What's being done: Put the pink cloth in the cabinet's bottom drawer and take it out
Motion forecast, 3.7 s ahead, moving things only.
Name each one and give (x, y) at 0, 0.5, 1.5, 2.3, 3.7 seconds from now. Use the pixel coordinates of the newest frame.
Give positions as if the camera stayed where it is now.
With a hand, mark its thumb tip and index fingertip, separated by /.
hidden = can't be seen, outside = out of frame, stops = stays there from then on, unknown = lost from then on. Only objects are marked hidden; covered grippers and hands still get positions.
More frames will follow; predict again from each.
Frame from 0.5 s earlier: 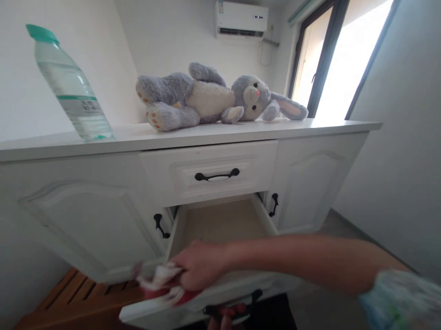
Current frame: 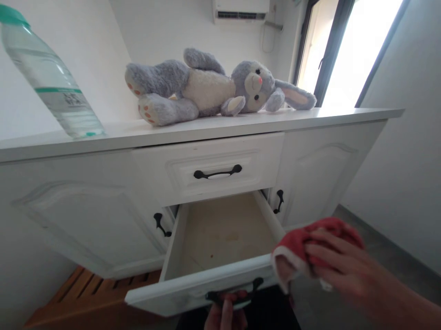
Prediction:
pink cloth: (219, 259) (271, 233) (266, 198) (210, 226) (214, 224)
white drawer with black handle: hidden (224, 222) (223, 213) stops

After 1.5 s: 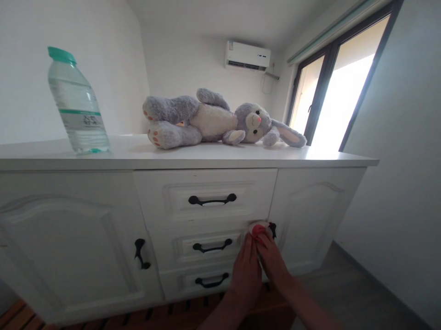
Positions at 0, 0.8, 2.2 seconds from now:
pink cloth: (258, 231) (195, 259) (200, 257)
left hand: (251, 264)/(255, 240) (195, 302)/(196, 272) (203, 293)/(200, 262)
right hand: (258, 246)/(249, 237) (194, 276)/(190, 272) (206, 269)/(195, 258)

